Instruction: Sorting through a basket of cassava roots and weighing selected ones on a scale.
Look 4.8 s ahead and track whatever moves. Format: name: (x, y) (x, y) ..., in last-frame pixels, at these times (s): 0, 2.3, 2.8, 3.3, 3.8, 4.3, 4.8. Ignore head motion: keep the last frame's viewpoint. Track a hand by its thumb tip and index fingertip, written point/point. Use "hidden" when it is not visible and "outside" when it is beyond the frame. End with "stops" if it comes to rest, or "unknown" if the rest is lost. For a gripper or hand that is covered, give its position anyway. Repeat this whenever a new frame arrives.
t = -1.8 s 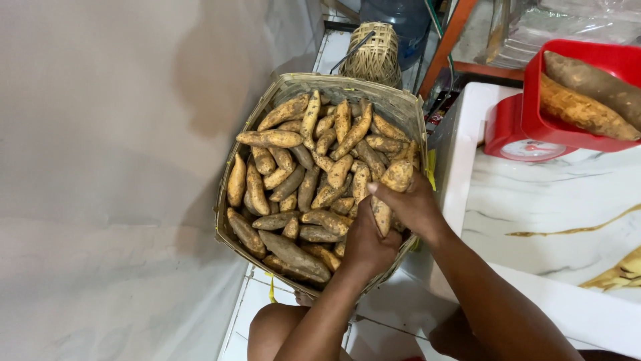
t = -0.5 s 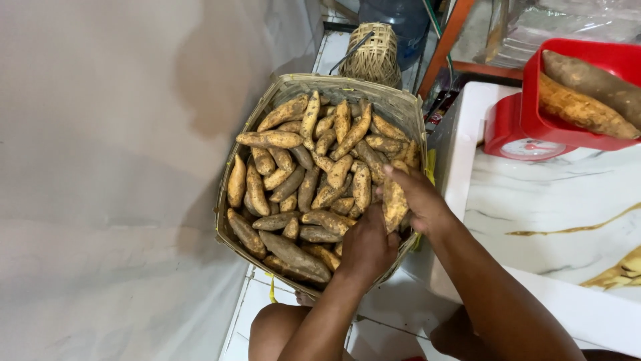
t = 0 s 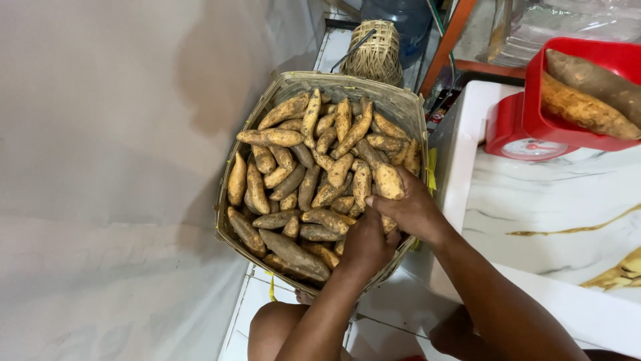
left hand: (401, 238)/(384, 218) (390, 213)/(382, 194) (400, 225)/(390, 201) (407, 222)/(391, 214) (400, 230)/(381, 203) (405, 238)/(382, 198) (377, 213)/(372, 190)
right hand: (376, 201)/(385, 177) (366, 218)/(371, 179) (382, 155)/(374, 166) (396, 155)/(387, 168) (375, 197)/(371, 206) (376, 192)/(390, 171) (431, 150)/(408, 158)

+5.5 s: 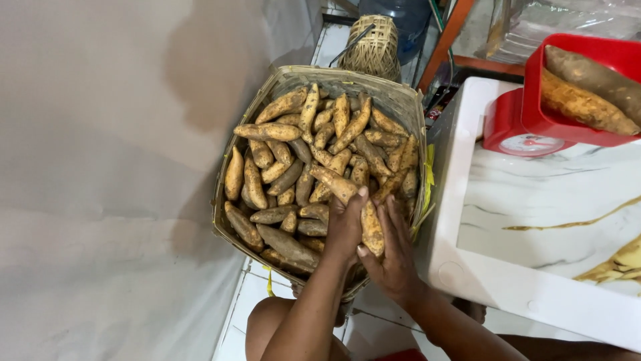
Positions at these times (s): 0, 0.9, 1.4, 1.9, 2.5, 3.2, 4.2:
curved yellow-brown cassava root: (357, 204) (387, 207) (381, 198) (382, 196) (375, 187) (381, 191) (376, 181)
left hand: (362, 190)/(360, 191) (371, 197)/(373, 187) (375, 202)/(379, 203) (385, 210)/(378, 200) (395, 219)/(367, 199) (405, 221)/(372, 195) (390, 214)/(378, 202)
right hand: (361, 248)/(382, 210) (362, 201)/(360, 183) (365, 170)/(366, 178) (371, 139)/(367, 173) (363, 150)/(358, 174) (378, 141)/(366, 164) (376, 171)/(357, 175)

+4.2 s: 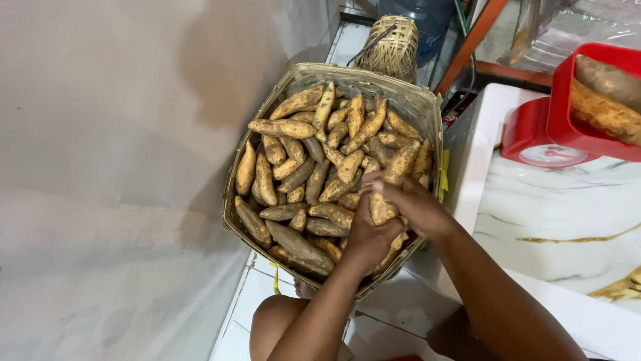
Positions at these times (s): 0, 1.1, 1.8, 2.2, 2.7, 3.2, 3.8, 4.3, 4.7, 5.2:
curved yellow-brown cassava root: (391, 183) (397, 188) (393, 189) (394, 183) (389, 182) (405, 197) (390, 182) (390, 170) (391, 203) (382, 180)
left hand: (404, 218)/(392, 204) (411, 224)/(389, 192) (411, 234)/(392, 205) (408, 231)/(389, 209) (408, 229)/(391, 211) (418, 240)/(408, 218) (384, 197)/(391, 198) (378, 191)/(380, 193) (378, 188)/(406, 204) (399, 221)/(386, 200)
right hand: (392, 173)/(370, 176) (389, 160)/(377, 184) (383, 164)/(376, 190) (376, 193)/(378, 193) (378, 192)/(381, 174) (405, 139)/(393, 169) (413, 130)/(387, 161) (375, 166)/(379, 169) (389, 144)/(388, 174) (371, 181)/(370, 168)

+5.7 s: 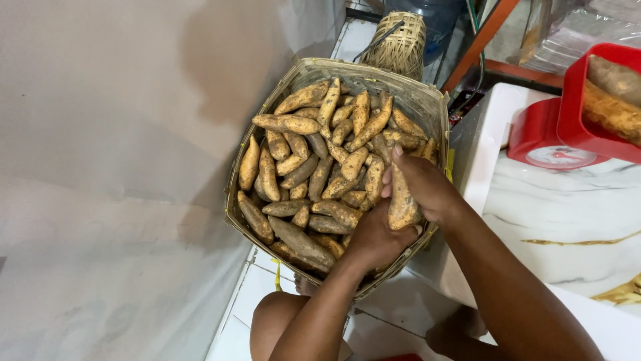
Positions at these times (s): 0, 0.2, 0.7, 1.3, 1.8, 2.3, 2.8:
curved yellow-brown cassava root: (402, 193) (392, 180) (401, 189) (404, 189) (418, 203) (421, 201) (400, 205)
left hand: (413, 232)/(403, 212) (408, 220)/(398, 212) (413, 234)/(410, 210) (415, 237)/(408, 216) (419, 252)/(423, 231) (432, 251)/(418, 222) (376, 192)/(369, 193)
right hand: (394, 149)/(383, 181) (380, 192)/(382, 175) (389, 171)/(382, 180) (404, 172)/(387, 177) (423, 141)/(409, 163) (426, 150)/(409, 176) (444, 175)/(434, 183)

